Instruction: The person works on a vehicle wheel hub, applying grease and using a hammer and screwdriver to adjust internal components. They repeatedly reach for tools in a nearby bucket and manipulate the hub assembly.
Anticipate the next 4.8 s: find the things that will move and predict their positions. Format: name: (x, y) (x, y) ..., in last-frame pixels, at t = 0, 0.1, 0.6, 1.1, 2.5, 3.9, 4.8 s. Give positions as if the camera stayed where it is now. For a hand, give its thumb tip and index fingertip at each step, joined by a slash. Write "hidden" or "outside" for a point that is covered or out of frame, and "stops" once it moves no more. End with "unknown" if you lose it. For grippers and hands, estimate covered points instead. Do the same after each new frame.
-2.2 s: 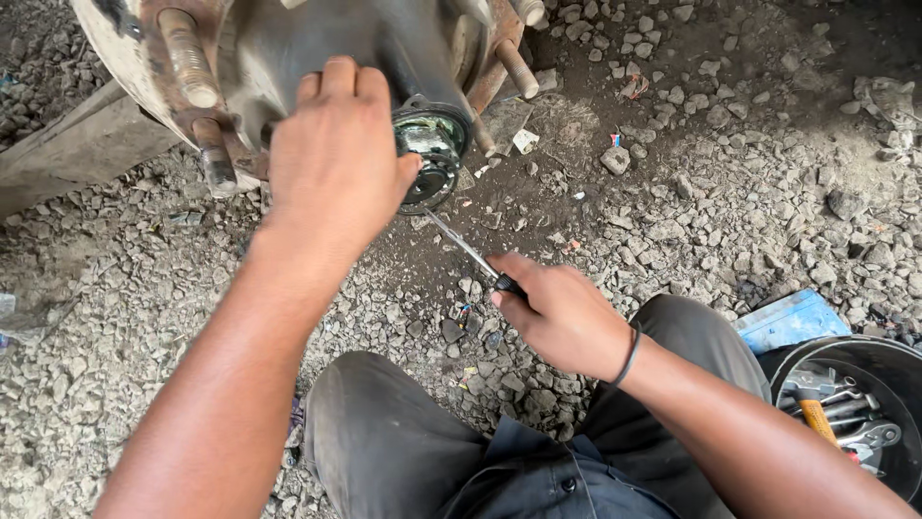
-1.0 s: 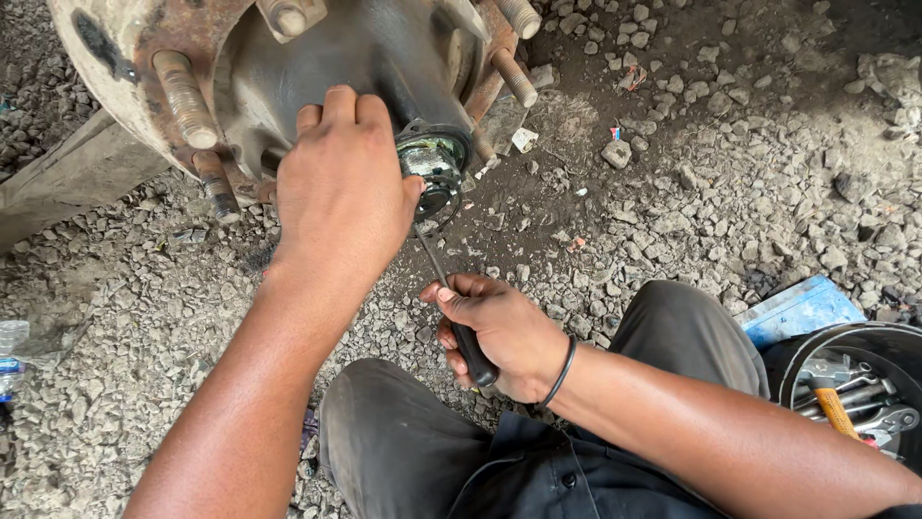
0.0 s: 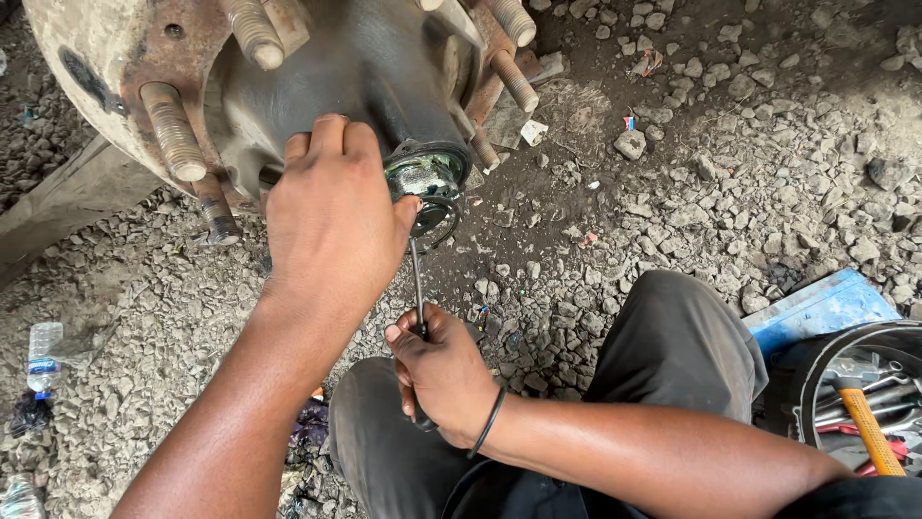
black-handled screwdriver: (421, 323) (418, 324) (404, 329) (391, 329) (442, 334) (515, 260) (471, 201)
right hand: (389, 327)/(396, 341) (384, 327)/(393, 340) (369, 325)/(377, 337) (356, 320)/(361, 335) (417, 345)/(424, 348) (474, 274)/(488, 281) (443, 219)/(462, 218)

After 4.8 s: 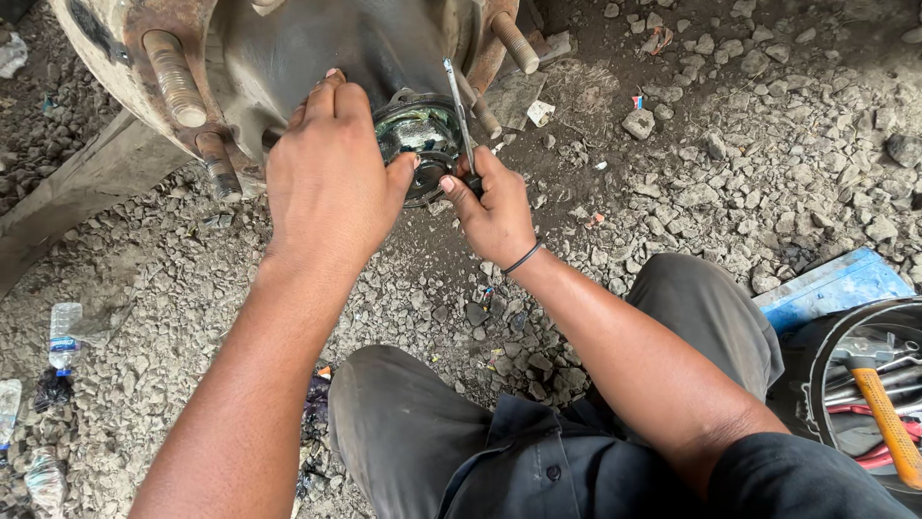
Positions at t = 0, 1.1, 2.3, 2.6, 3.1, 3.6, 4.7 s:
black-handled screwdriver: (471, 161) (475, 163) (474, 164) (475, 167) (473, 167) (475, 172) (464, 292)
right hand: (443, 180)/(463, 179) (446, 176)/(468, 176) (445, 180)/(462, 185) (445, 179)/(461, 185) (443, 175)/(460, 184) (445, 182)/(465, 187) (441, 296)/(455, 315)

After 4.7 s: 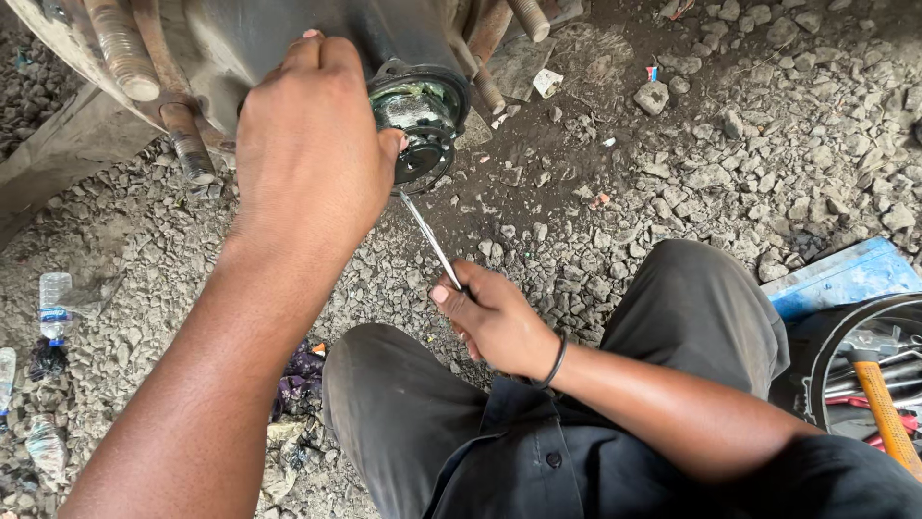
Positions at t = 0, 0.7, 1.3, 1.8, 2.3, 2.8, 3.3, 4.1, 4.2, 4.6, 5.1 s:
black-handled screwdriver: (457, 284) (439, 267) (411, 282) (388, 287) (375, 287) (413, 290) (465, 260) (483, 243) (489, 236) (509, 231) (527, 210)
right hand: (432, 289)/(447, 308) (427, 247)/(418, 286) (380, 269)/(386, 295) (354, 280)/(362, 299) (340, 284)/(348, 296) (377, 294)/(394, 298) (434, 257)/(441, 267) (455, 235)/(465, 264) (463, 234)/(471, 261) (476, 238)/(487, 254) (499, 225)/(514, 239)

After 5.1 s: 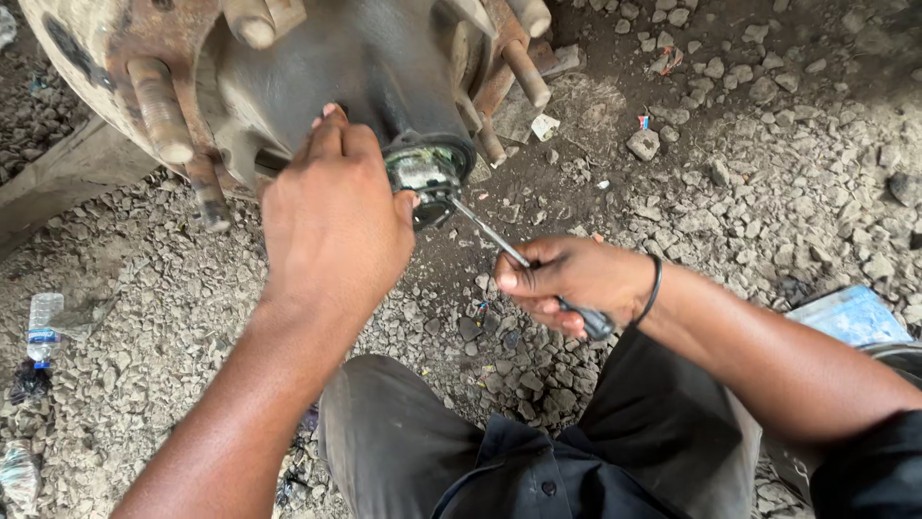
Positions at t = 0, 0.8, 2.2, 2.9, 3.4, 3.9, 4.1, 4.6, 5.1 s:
black-handled screwdriver: (527, 267) (495, 304) (493, 283) (471, 268) (506, 275) (557, 357) (613, 359) (601, 251) (556, 228)
hammer with orange handle: (869, 449) (869, 449) (869, 449) (869, 449) (869, 449) (869, 449) (869, 449) (851, 415) outside
left hand: (405, 196)/(350, 136) (402, 196)/(348, 139) (395, 198)/(350, 143) (361, 191)/(344, 145) (500, 376)/(470, 288) (589, 336)/(588, 311) (615, 324)/(638, 298) (627, 251)/(667, 212) (649, 230)/(639, 222)
right hand: (500, 280)/(514, 293) (468, 318)/(478, 322) (470, 287)/(483, 302) (461, 264)/(451, 254) (501, 256)/(485, 263) (731, 279)/(732, 269) (844, 373)/(894, 382) (804, 423)/(834, 437) (909, 349)/(904, 343)

